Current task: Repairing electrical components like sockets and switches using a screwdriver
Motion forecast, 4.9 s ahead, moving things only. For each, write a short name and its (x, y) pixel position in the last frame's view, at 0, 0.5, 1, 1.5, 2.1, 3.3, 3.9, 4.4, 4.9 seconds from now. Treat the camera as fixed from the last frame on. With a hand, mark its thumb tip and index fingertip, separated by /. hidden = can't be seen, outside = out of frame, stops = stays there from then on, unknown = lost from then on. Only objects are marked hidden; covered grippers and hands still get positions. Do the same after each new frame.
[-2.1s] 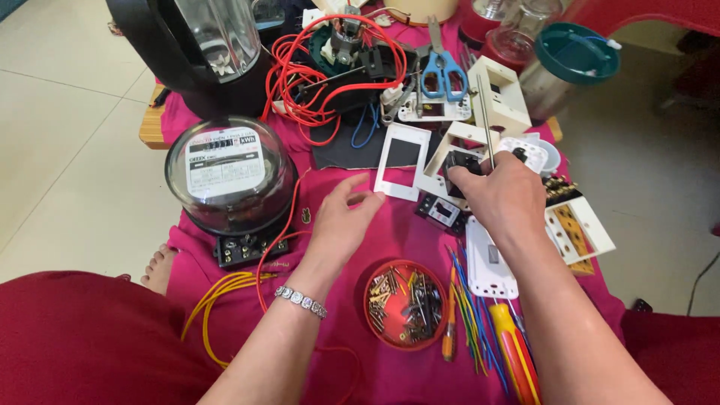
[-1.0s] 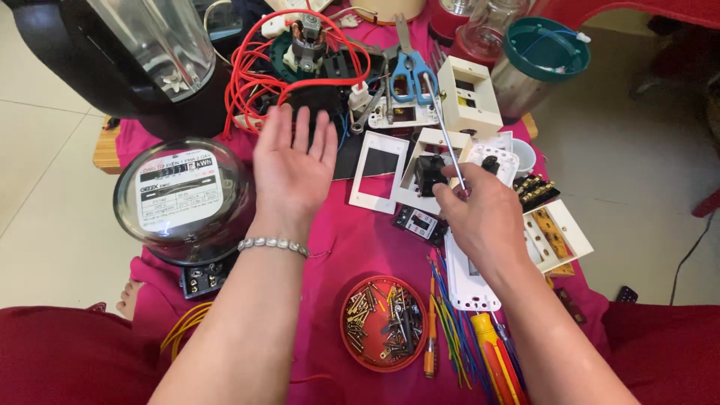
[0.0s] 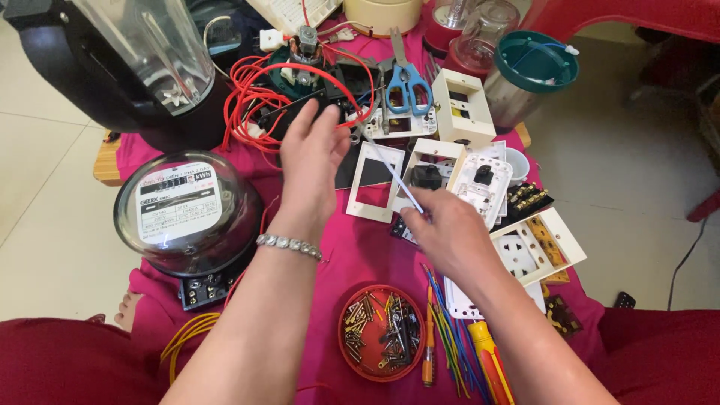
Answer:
long screwdriver with red handle: (414, 202) (421, 204) (452, 201) (425, 253) (400, 250) (441, 351) (415, 344) (397, 356) (395, 358)
white plug with red cord: (356, 116) (342, 25) (406, 229) (384, 265) (340, 277) (307, 275) (302, 274) (305, 277) (309, 275)
left hand: (334, 108)/(312, 104) (273, 81)/(281, 73) (288, 155)/(302, 148) (327, 237)/(343, 225) (360, 279)/(350, 245) (315, 277)/(310, 257) (313, 277)/(302, 249) (315, 277)/(315, 261) (320, 280)/(318, 264)
right hand: (409, 214)/(405, 195) (416, 220)/(408, 215) (448, 197)/(423, 180) (401, 271)/(395, 248) (366, 284)/(370, 269) (443, 383)/(436, 381) (411, 370)/(402, 360) (413, 393)/(396, 352) (412, 382)/(389, 348)

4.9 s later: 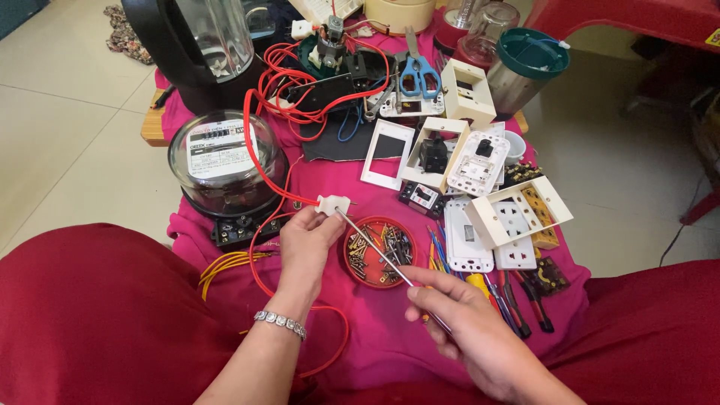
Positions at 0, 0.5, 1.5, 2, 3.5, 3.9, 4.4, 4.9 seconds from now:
long screwdriver with red handle: (403, 277) (392, 276) (391, 262) (407, 229) (404, 263) (403, 277) (399, 269) (398, 272)
white plug with red cord: (333, 206) (333, 206) (319, 201) (340, 220) (319, 197) (318, 196) (327, 195) (332, 195)
white and blue switch block with black base: (326, 92) (326, 92) (326, 97) (337, 100) (340, 167) stops
left hand: (338, 220)/(337, 208) (337, 221)/(336, 208) (324, 212)/(321, 202) (352, 225)/(351, 211) (326, 213)/(320, 200) (319, 210)/(318, 192) (330, 210)/(333, 198) (336, 210)/(336, 192)
right hand: (416, 291)/(397, 272) (428, 282)/(395, 276) (398, 287)/(389, 265) (412, 256)/(402, 233) (414, 287)/(409, 274) (416, 308)/(408, 288) (409, 294)/(401, 277) (420, 283)/(393, 278)

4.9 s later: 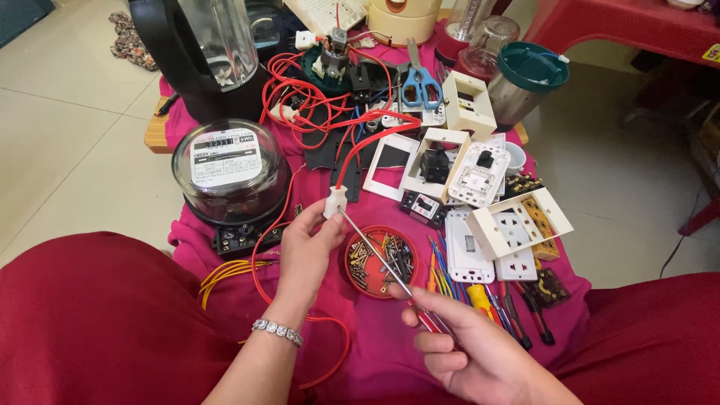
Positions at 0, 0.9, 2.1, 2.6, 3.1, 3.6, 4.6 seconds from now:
long screwdriver with red handle: (399, 282) (397, 284) (432, 243) stops
white plug with red cord: (335, 204) (341, 202) (328, 183) (320, 166) (306, 170) stops
white and blue switch block with black base: (347, 175) (347, 175) (351, 171) (346, 157) (336, 150) (362, 131) (340, 153)
left hand: (339, 219)/(338, 201) (337, 216)/(341, 201) (348, 178)/(344, 201) (346, 174)/(335, 180) (319, 166)/(320, 177) (347, 154)/(339, 142) (378, 150)/(367, 148)
right hand: (422, 294)/(394, 288) (421, 287)/(386, 279) (433, 263)/(422, 253) (433, 263)/(423, 249) (432, 262)/(423, 252) (431, 262)/(420, 255) (428, 259)/(421, 247)

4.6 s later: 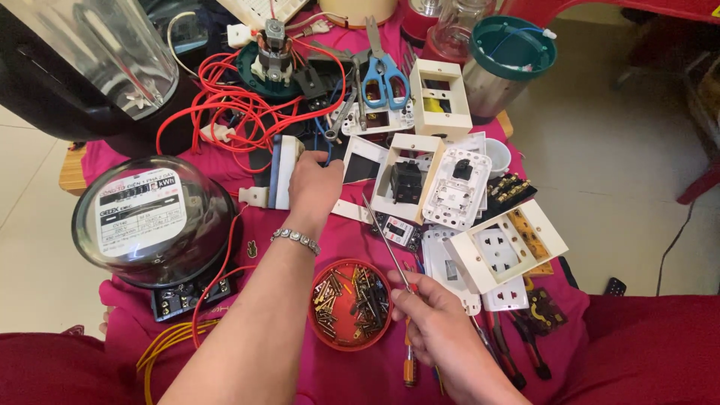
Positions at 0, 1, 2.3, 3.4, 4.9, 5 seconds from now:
long screwdriver with red handle: (401, 273) (400, 271) (411, 271) hidden (373, 332) (373, 333)
black circuit breaker with red wire: (312, 80) (312, 80) (311, 171) (339, 296) (279, 253) (281, 255)
left hand: (335, 164)/(326, 161) (327, 141)/(338, 142) (302, 227)/(307, 243) (349, 347)/(335, 294) (275, 277)/(273, 255) (281, 280)/(276, 257)
right hand: (399, 295)/(392, 277) (397, 294)/(388, 275) (399, 285)/(396, 287) (348, 272)/(372, 277) (388, 381)/(376, 329) (388, 375)/(379, 327)

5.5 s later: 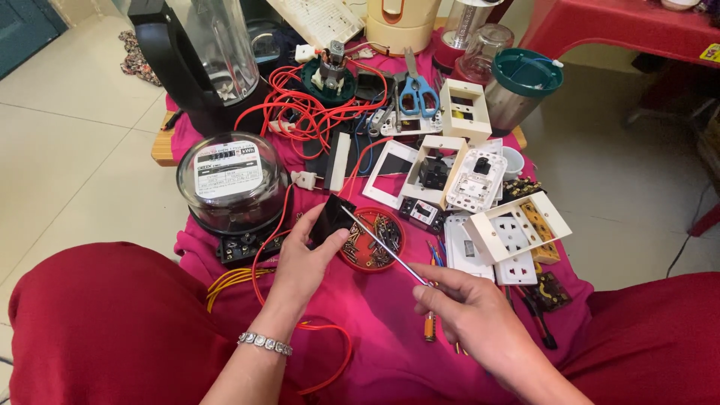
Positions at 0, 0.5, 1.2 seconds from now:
long screwdriver with red handle: (408, 270) (403, 280) (396, 282)
right hand: (423, 295)/(412, 276) (437, 282)/(421, 294) (415, 291)/(388, 278)

